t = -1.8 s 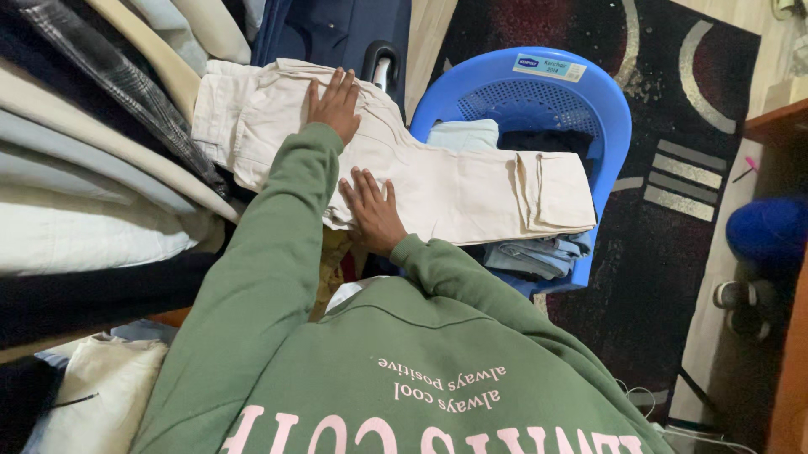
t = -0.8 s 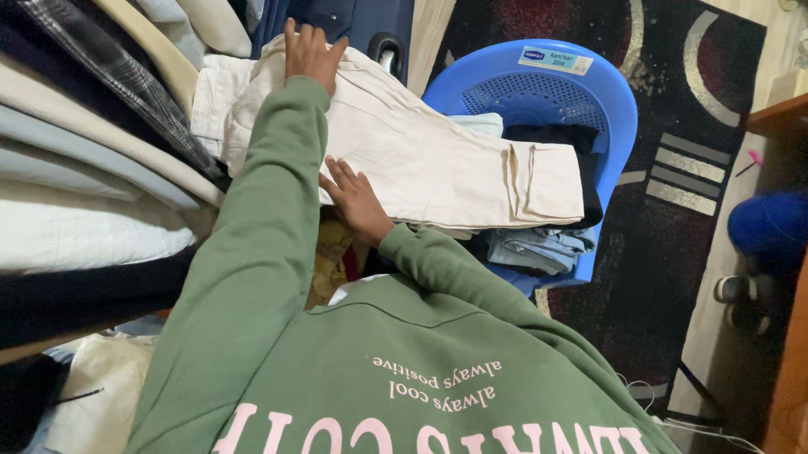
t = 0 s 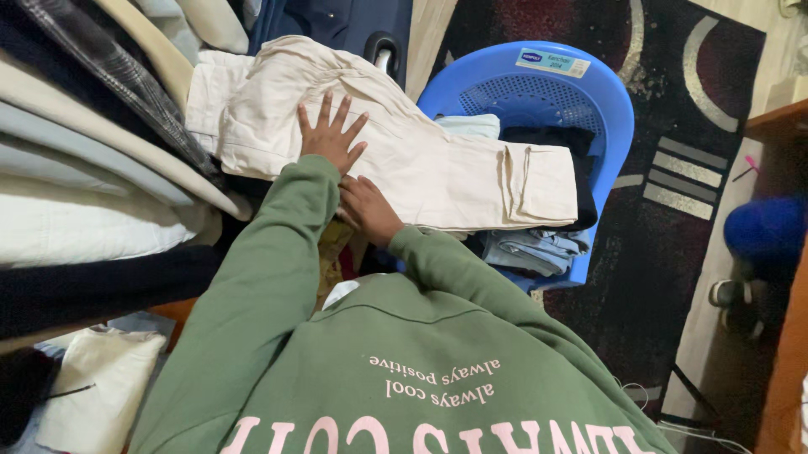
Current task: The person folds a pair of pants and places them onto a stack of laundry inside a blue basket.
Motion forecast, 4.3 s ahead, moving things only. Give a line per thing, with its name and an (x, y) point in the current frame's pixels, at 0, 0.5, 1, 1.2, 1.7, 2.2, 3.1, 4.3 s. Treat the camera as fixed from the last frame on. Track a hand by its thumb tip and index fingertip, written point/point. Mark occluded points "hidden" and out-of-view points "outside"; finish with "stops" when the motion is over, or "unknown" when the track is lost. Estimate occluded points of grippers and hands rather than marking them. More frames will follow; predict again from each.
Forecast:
left hand: (365, 143)/(368, 112) (379, 178)/(384, 147) (443, 242)/(453, 199) (454, 238)/(474, 202) (458, 219)/(481, 202) (461, 218)/(483, 199) (451, 213)/(471, 198) (498, 222)/(505, 201)
right hand: (338, 211)/(334, 190) (444, 202)/(455, 177) (496, 219)/(522, 184) (504, 222)/(527, 186) (546, 211)/(555, 187) (573, 205)/(591, 191) (581, 198)/(583, 205) (533, 209)/(553, 194)

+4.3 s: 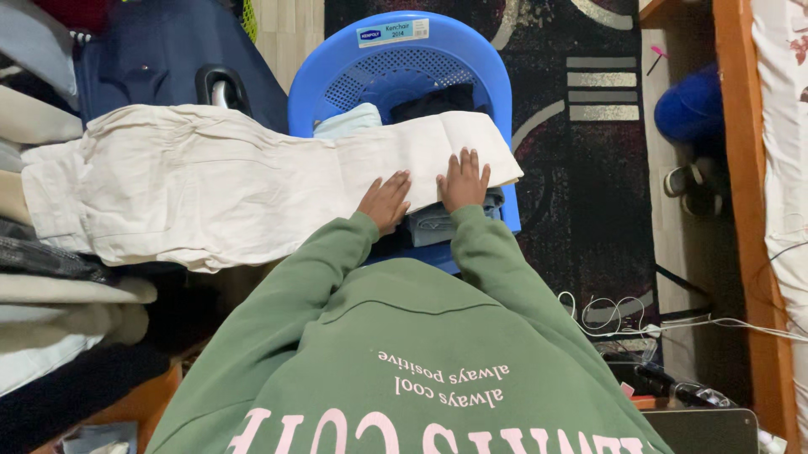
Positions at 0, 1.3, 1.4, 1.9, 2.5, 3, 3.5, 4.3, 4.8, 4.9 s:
left hand: (407, 205)/(407, 182) (455, 160)/(462, 142) (457, 159)/(464, 144) (461, 161)/(466, 145) (462, 171)/(484, 161) (466, 187)/(463, 152) (441, 190)/(451, 160) (442, 198)/(451, 168) (442, 205)/(443, 182) (438, 206)/(438, 193)
right hand: (440, 178)/(453, 156) (441, 196)/(458, 165) (441, 197)/(459, 166) (443, 201)/(458, 173) (445, 199)/(457, 173) (486, 183)/(516, 173) (489, 179)/(491, 176) (467, 164)/(475, 158) (444, 182)/(435, 166) (441, 184)/(433, 172)

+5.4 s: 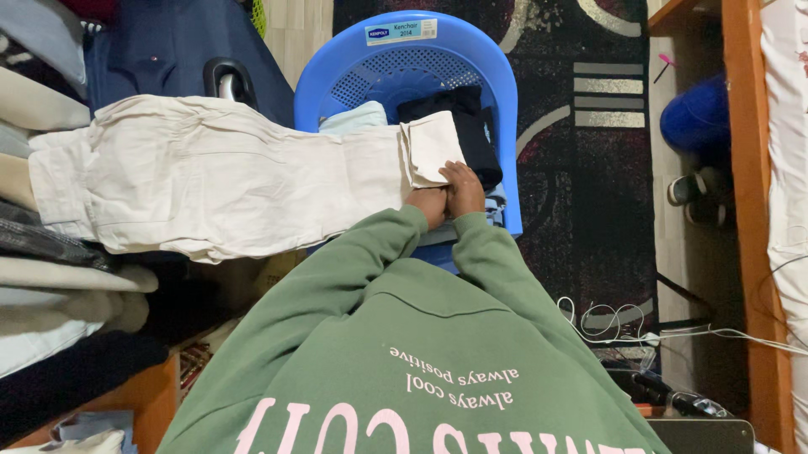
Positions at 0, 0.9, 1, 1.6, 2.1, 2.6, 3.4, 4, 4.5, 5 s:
left hand: (443, 209)/(444, 196) (440, 187)/(439, 167) (438, 183)/(436, 166) (441, 167)/(434, 160) (440, 167)/(433, 150) (436, 162)/(445, 136) (444, 152)/(454, 126) (448, 153)/(449, 133) (435, 170)/(428, 148) (434, 198)/(431, 171)
right hand: (451, 183)/(442, 170) (448, 186)/(447, 173) (445, 189)/(444, 170) (440, 189)/(441, 173) (442, 191)/(441, 180) (445, 191)/(438, 174) (448, 196)/(438, 176) (447, 198)/(439, 180) (445, 202)/(436, 174) (437, 185)/(441, 174)

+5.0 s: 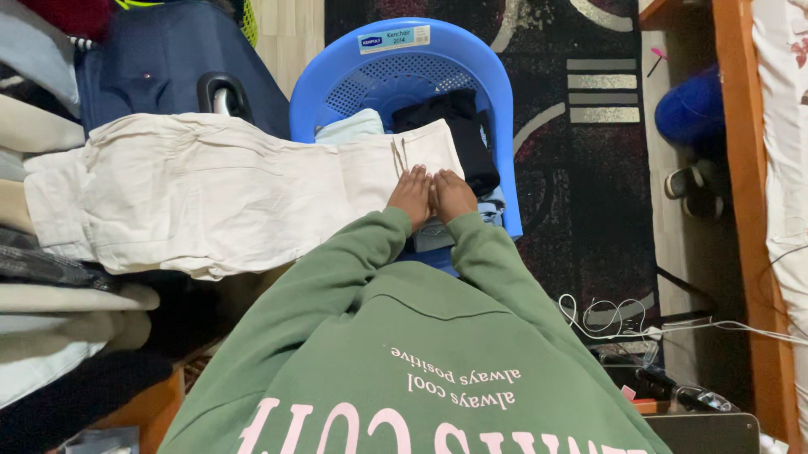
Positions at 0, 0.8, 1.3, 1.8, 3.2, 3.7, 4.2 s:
left hand: (431, 200)/(428, 174) (427, 227)/(419, 185) (421, 231)/(417, 187) (417, 230)/(416, 184) (413, 226)/(411, 182) stops
right hand: (434, 187)/(437, 176) (416, 165)/(432, 144) (413, 167)/(430, 140) (422, 177)/(437, 159) (418, 155)/(431, 132) stops

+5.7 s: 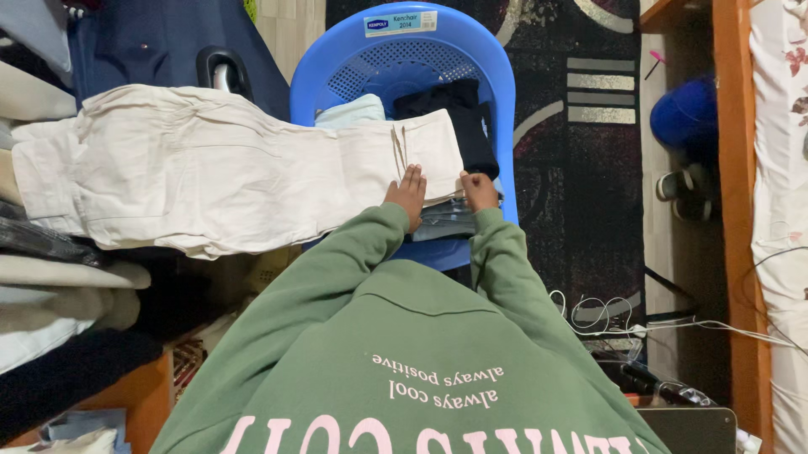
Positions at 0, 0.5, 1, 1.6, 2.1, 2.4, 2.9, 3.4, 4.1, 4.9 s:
cream pants: (242, 178) (244, 179) (250, 180) (261, 178) (256, 178) (252, 176) (248, 174) stops
left hand: (419, 221)/(422, 175) (418, 223)/(422, 177) (431, 209)/(424, 169) (470, 206)/(459, 162) (448, 211)/(443, 166) (425, 197)/(432, 166) (393, 161)/(402, 167) (393, 178)/(395, 175) (401, 199)/(375, 186) (412, 182)/(411, 158)
right hand: (462, 175)/(466, 181) (456, 181)/(456, 188) (454, 171)/(455, 173) (481, 161)/(486, 158) (441, 165)/(448, 159) (418, 172)/(428, 164) (402, 193)/(405, 179) (405, 185)/(404, 171) (408, 196)/(409, 166) (414, 203)/(415, 172)

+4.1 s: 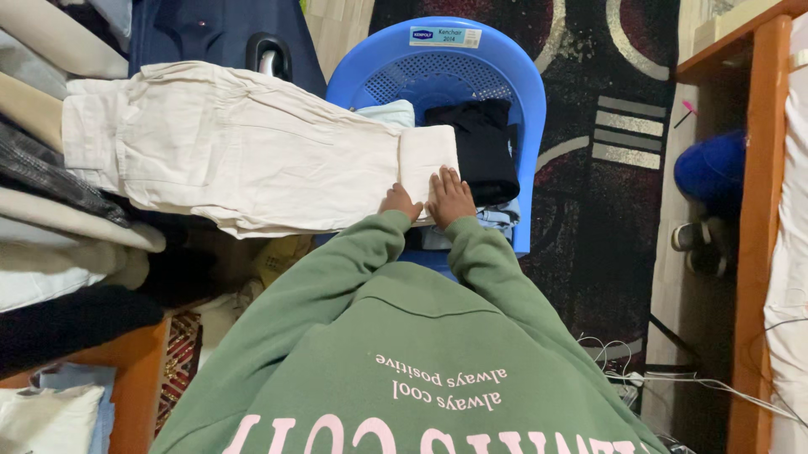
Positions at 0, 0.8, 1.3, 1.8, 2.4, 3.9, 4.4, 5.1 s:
left hand: (421, 204)/(397, 188) (434, 189)/(436, 166) (433, 183)/(434, 158) (438, 173)/(430, 151) (434, 184)/(422, 159) (454, 177)/(456, 161) (464, 170)/(462, 151) (454, 169)/(464, 156)
right hand: (429, 203)/(435, 173) (434, 210)/(439, 180) (437, 206)/(440, 178) (436, 208)/(442, 179) (437, 206)/(440, 183) (436, 208)/(439, 197) (438, 209)/(447, 181) (438, 206)/(445, 180)

